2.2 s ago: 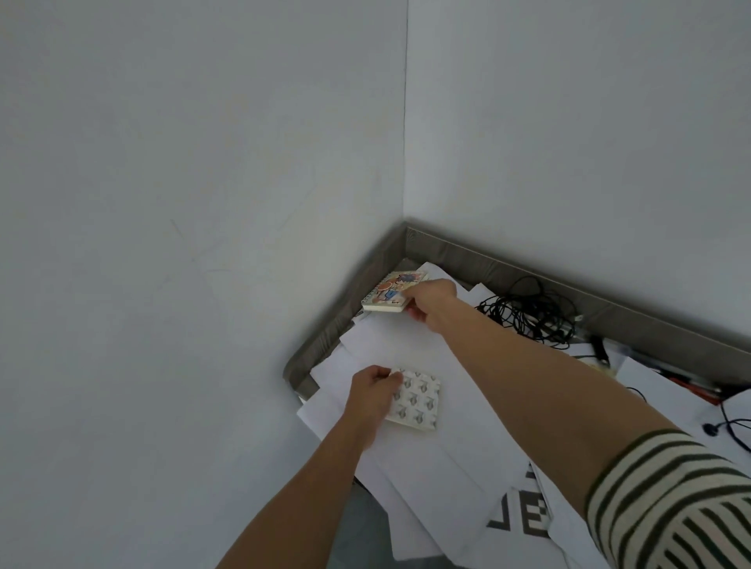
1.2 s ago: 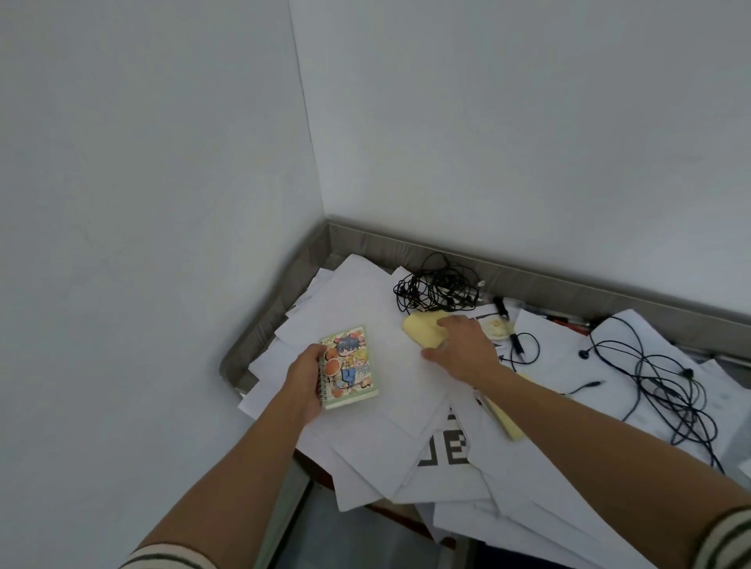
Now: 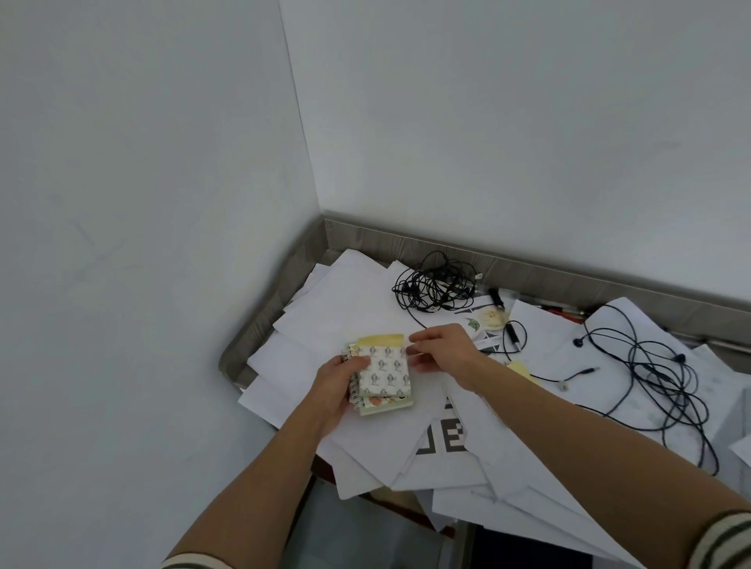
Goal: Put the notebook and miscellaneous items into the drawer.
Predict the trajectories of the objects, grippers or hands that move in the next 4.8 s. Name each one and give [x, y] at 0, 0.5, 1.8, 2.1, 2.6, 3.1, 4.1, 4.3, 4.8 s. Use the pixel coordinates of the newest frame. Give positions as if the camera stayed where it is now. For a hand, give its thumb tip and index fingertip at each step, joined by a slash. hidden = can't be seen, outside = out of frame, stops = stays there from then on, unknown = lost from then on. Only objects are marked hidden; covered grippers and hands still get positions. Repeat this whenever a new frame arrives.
cartoon-cover spiral notebook: [380, 393] [375, 392] [616, 458] [668, 506] outside outside outside outside hidden
plain yellow sticky note pad: [520, 372] [505, 393] [635, 424] [693, 470] outside outside outside outside hidden
left hand: [368, 365]/[371, 361] [369, 363]/[380, 357] [606, 409]/[609, 408] [673, 443]/[658, 443] outside outside outside outside outside
right hand: [418, 351]/[412, 345] [498, 404]/[519, 361] [732, 452]/[733, 439] [744, 487]/[732, 458] outside outside outside outside outside

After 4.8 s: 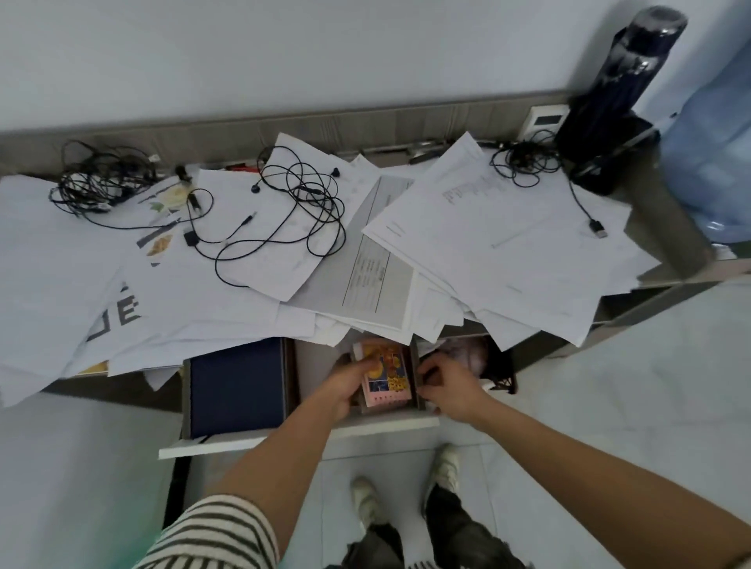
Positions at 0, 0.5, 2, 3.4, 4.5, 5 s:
loosely looped black cable with earphones: [299, 199] [299, 199] [300, 208] [349, 341] [329, 390] [335, 391]
left hand: [380, 364]/[377, 364] [382, 367]/[382, 374] [229, 291]/[217, 267] [201, 288]/[198, 268] [259, 372]/[262, 373] [273, 415]/[279, 397]
right hand: [420, 392]/[421, 377] [439, 398]/[424, 384] [321, 234]/[287, 167] [309, 383]/[324, 379] unknown

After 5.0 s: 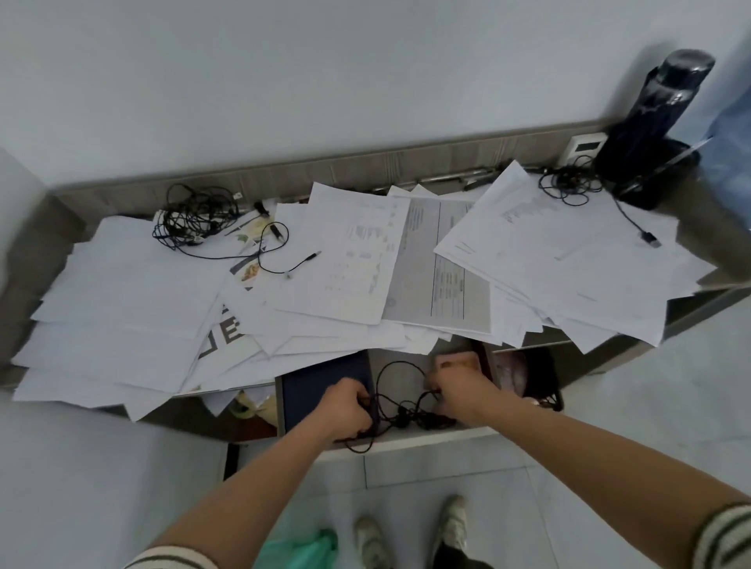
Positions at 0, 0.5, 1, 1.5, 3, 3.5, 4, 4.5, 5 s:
loosely looped black cable with earphones: [400, 407] [418, 377] [416, 374] [416, 382] [416, 382] [416, 382] hidden hidden hidden
large tangled bundle of black cables: [197, 217] [197, 217] [197, 217] [197, 217] [245, 189] [411, 363] [408, 391] [395, 379] [408, 380]
left hand: [368, 425]/[369, 408] [407, 367]/[397, 359] [398, 369]/[411, 350] [234, 321]/[240, 323] [238, 186]/[213, 171] [398, 374]/[397, 365] [326, 404]/[320, 384] [348, 382]/[337, 364] [376, 352]/[386, 360]
right hand: [438, 409]/[429, 390] [448, 341]/[450, 328] [467, 349]/[457, 344] [345, 265]/[338, 252] [348, 160]/[341, 161] [453, 292]/[441, 297] [412, 411]/[406, 362] [420, 374]/[408, 360] [493, 381]/[484, 363]

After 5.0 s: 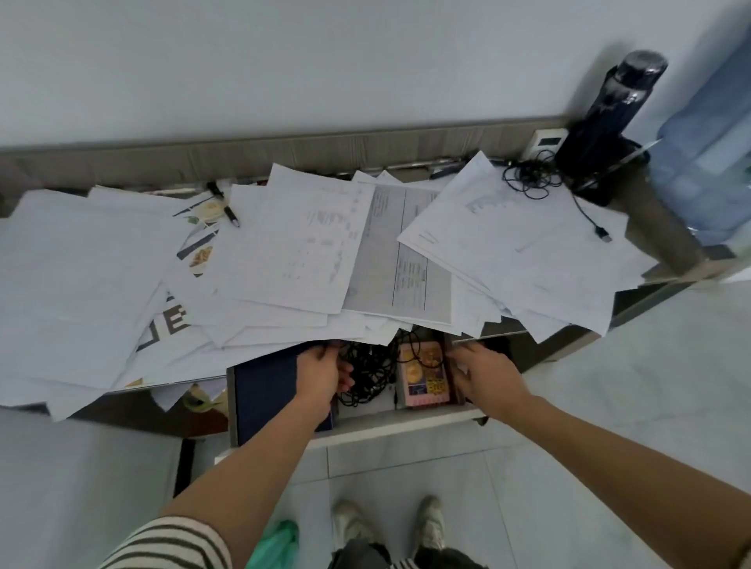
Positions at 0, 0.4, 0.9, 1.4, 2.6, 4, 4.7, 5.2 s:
large tangled bundle of black cables: [368, 371] [371, 370] [369, 372] [357, 388] stops
small coiled black USB cable: [533, 176] [533, 176] [533, 176] [533, 176] [553, 131] [338, 376] [355, 372] [358, 357]
left hand: [336, 343]/[346, 351] [348, 398]/[346, 388] [335, 399]/[333, 397] [440, 289]/[428, 291] [487, 249]/[454, 235] [278, 439]/[275, 437] [279, 436]/[277, 436] [266, 436]/[264, 429]
right hand: [453, 371]/[445, 354] [418, 359]/[414, 362] [423, 352]/[409, 340] [522, 299]/[511, 291] [559, 133]/[560, 122] [350, 377]/[339, 353] [369, 381]/[360, 371] [314, 382]/[314, 370]

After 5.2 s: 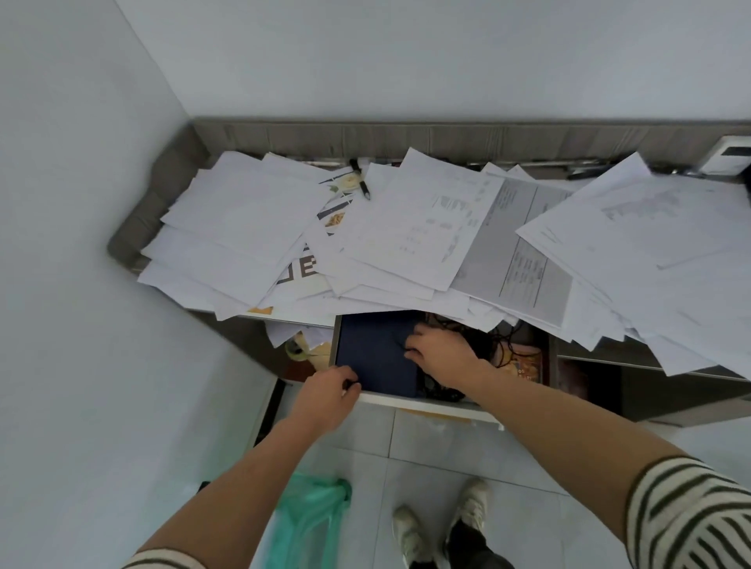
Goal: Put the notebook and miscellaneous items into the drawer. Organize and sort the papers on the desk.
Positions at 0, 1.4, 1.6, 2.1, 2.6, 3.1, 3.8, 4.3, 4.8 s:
white-fronted desk drawer: [437, 370] [441, 368] [442, 360] [446, 328] [442, 325] [459, 321] hidden hidden hidden
stack of white papers topped by a contents page: [645, 246] [645, 246] [645, 246] [645, 246] [645, 246] [645, 246] [652, 255] [634, 209] [637, 224]
left hand: [357, 381]/[356, 376] [377, 366]/[372, 351] [377, 361]/[381, 291] [369, 322]/[373, 288] [386, 324]/[384, 278] [537, 225]/[521, 225] [620, 215]/[588, 226] [596, 215]/[596, 210] [586, 212]/[591, 203]
right hand: [407, 348]/[408, 339] [524, 406]/[537, 337] [518, 390]/[544, 298] [519, 336]/[541, 291] [514, 323]/[536, 272] [698, 265]/[724, 252] [692, 272]/[698, 235] [735, 221]/[735, 241] [736, 236]/[720, 231]

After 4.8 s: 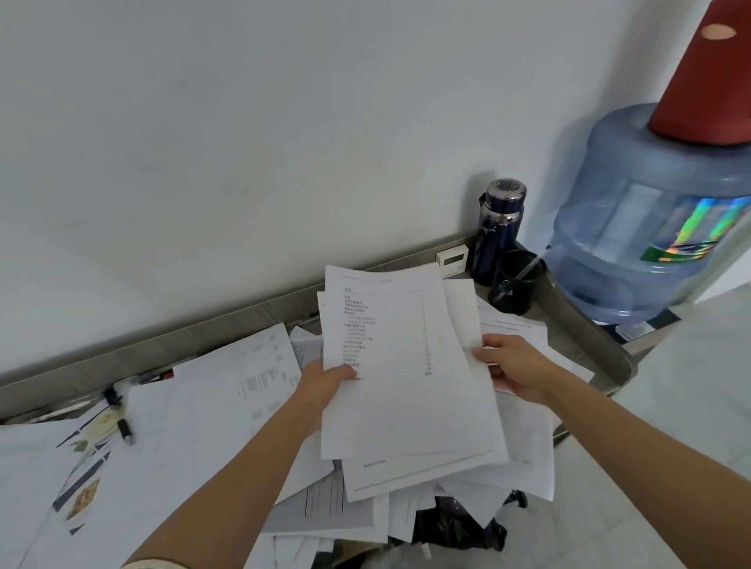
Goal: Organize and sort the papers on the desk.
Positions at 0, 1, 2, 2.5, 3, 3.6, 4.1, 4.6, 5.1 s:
stack of white papers topped by a contents page: [402, 366] [413, 258] [325, 424] [340, 301] [351, 323] [359, 396] [341, 324] [350, 335] [388, 416]
white sheet with faint printed diagrams: [241, 411] [258, 421] [201, 448] stops
sheet with two food photos: hidden hidden hidden [326, 466] [326, 466] [333, 496] [281, 471] [289, 467] hidden
left hand: [356, 374]/[358, 362] [299, 382]/[286, 373] [260, 415]/[263, 400] [285, 365]/[268, 346] [300, 342]/[302, 327] [302, 405]/[306, 398] [311, 357]/[311, 327] [314, 341]/[315, 320] [358, 415]/[350, 387]
right hand: [472, 353]/[461, 350] [458, 272]/[459, 265] [357, 392]/[367, 368] [395, 304]/[396, 292] [388, 325]/[391, 318] [388, 391]/[400, 377] [394, 348]/[386, 327] [411, 364]/[402, 337] [492, 350]/[511, 347]

